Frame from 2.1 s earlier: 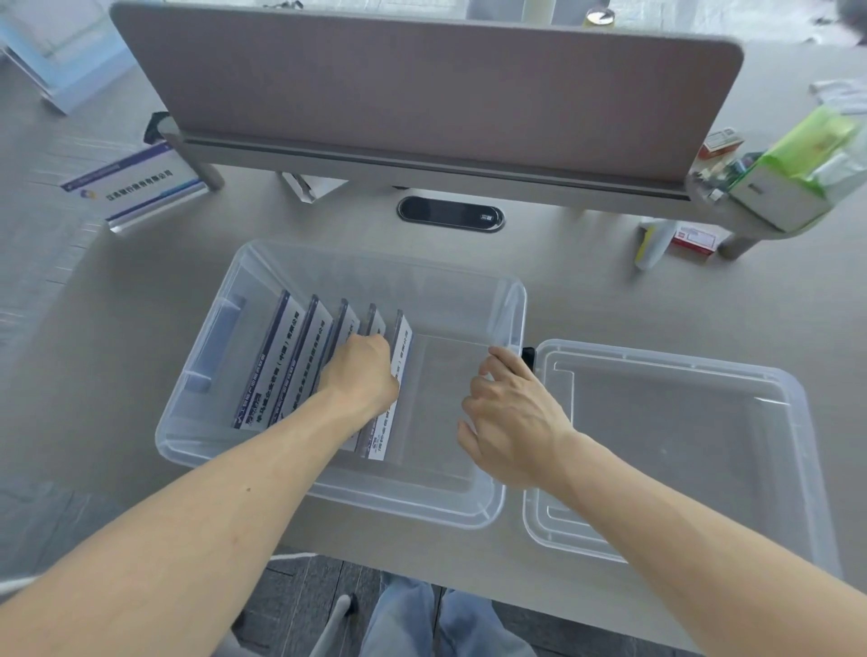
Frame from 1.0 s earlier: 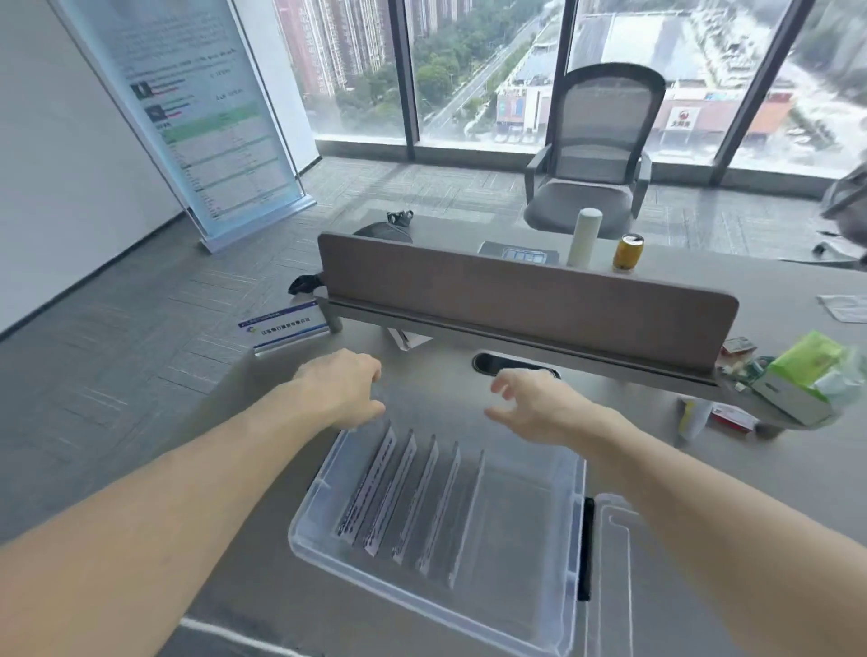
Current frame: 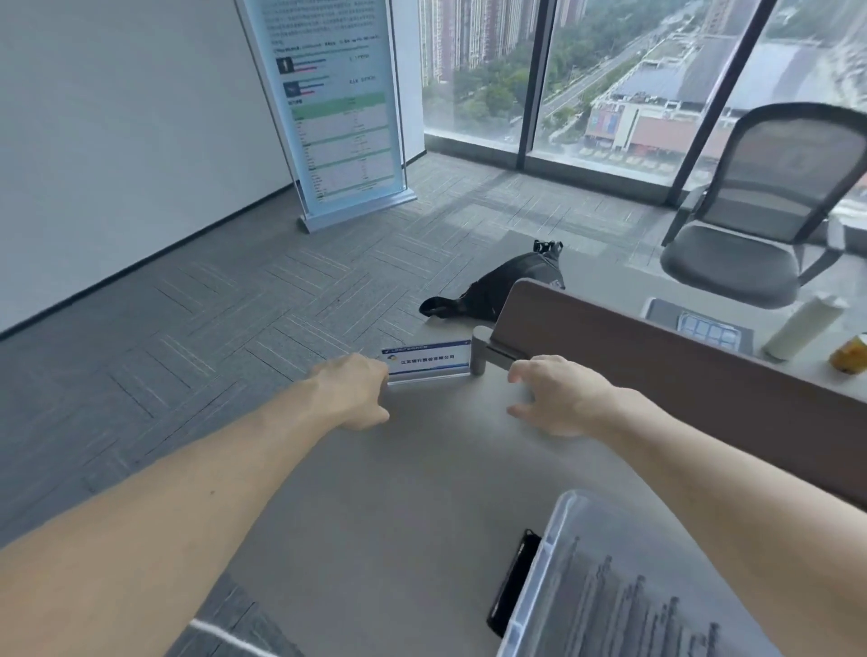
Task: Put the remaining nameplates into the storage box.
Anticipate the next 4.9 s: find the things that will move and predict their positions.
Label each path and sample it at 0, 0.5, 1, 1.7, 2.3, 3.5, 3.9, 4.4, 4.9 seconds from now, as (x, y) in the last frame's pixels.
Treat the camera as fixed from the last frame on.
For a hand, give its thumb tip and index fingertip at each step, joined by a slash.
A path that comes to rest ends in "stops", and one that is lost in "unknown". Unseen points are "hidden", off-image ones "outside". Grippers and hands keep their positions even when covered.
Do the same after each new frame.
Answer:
white and purple acrylic nameplate: (428, 360) (428, 360) (426, 360) (414, 391) (468, 327) outside outside outside outside
left hand: (382, 410)/(377, 382) (377, 374)/(371, 356) (402, 364)/(396, 351) (379, 380)/(383, 379) (418, 305)/(424, 299) outside outside outside outside
right hand: (506, 407)/(510, 379) (466, 384)/(473, 370) (461, 381)/(470, 375) (446, 386)/(450, 386) (520, 326)/(528, 334) outside outside outside outside

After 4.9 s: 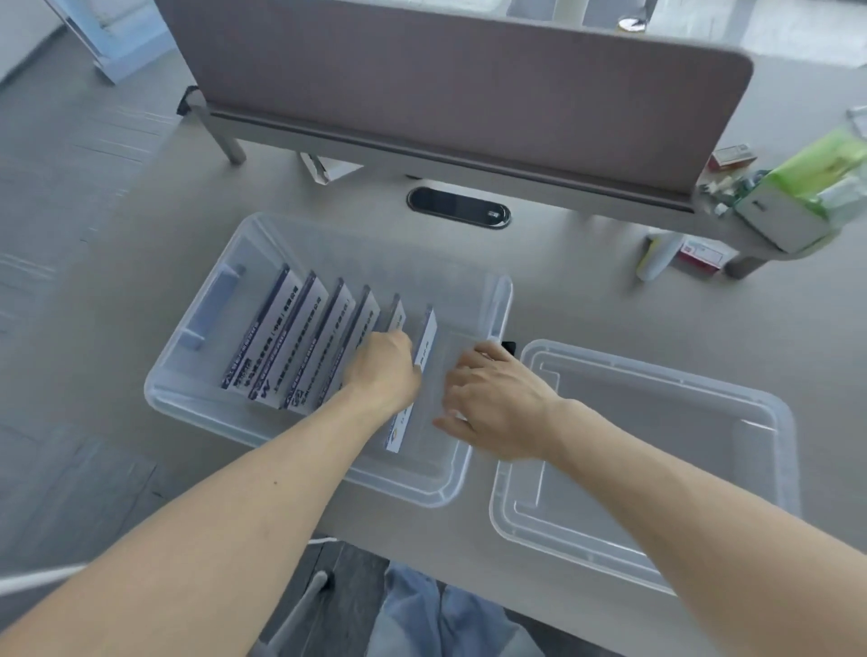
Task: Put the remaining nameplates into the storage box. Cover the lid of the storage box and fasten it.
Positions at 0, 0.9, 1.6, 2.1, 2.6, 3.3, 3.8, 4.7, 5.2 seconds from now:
clear plastic box lid: (643, 467) (643, 467) (643, 467) (643, 467) (643, 467) (649, 465) outside (268, 27) outside
left hand: (404, 366)/(397, 373) (394, 362)/(396, 366) (456, 262)/(443, 215) (695, 341)/(673, 271) (631, 432)/(620, 374) (559, 429)/(514, 391) (699, 254)/(651, 232) outside outside
right hand: (433, 413)/(470, 426) (432, 412)/(465, 426) (548, 301)/(560, 258) outside outside (777, 492)/(819, 486) outside outside outside

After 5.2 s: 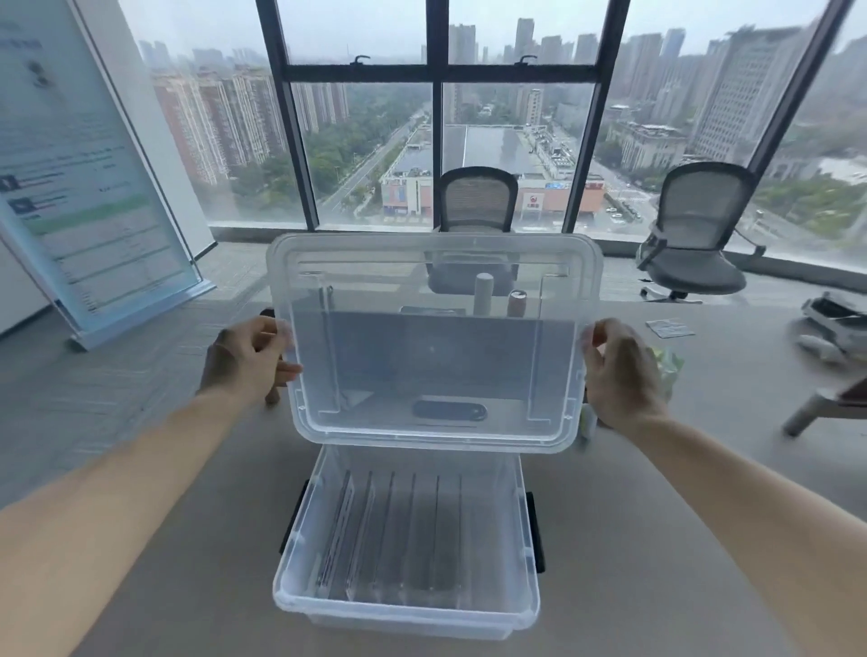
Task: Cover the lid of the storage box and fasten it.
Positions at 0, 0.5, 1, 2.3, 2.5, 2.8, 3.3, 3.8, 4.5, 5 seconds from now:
clear plastic box lid: (433, 344) (418, 418) (413, 487) (419, 527) stops
left hand: (283, 332)/(291, 337) (250, 408)/(269, 407) (298, 475)/(294, 454) (315, 499)/(309, 483) (318, 496)/(295, 480) (316, 501)/(313, 496) (312, 502)/(311, 497) (308, 504)/(309, 500) (322, 503)/(308, 481) (409, 512)/(410, 462)
right hand: (587, 329)/(586, 342) (581, 415)/(558, 387) (526, 482)/(535, 472) (514, 511)/(521, 499) (510, 509)/(536, 496) (513, 511)/(536, 514) (512, 527)/(521, 532) (502, 516)/(521, 532) (481, 508)/(521, 512) (418, 514)/(424, 466)

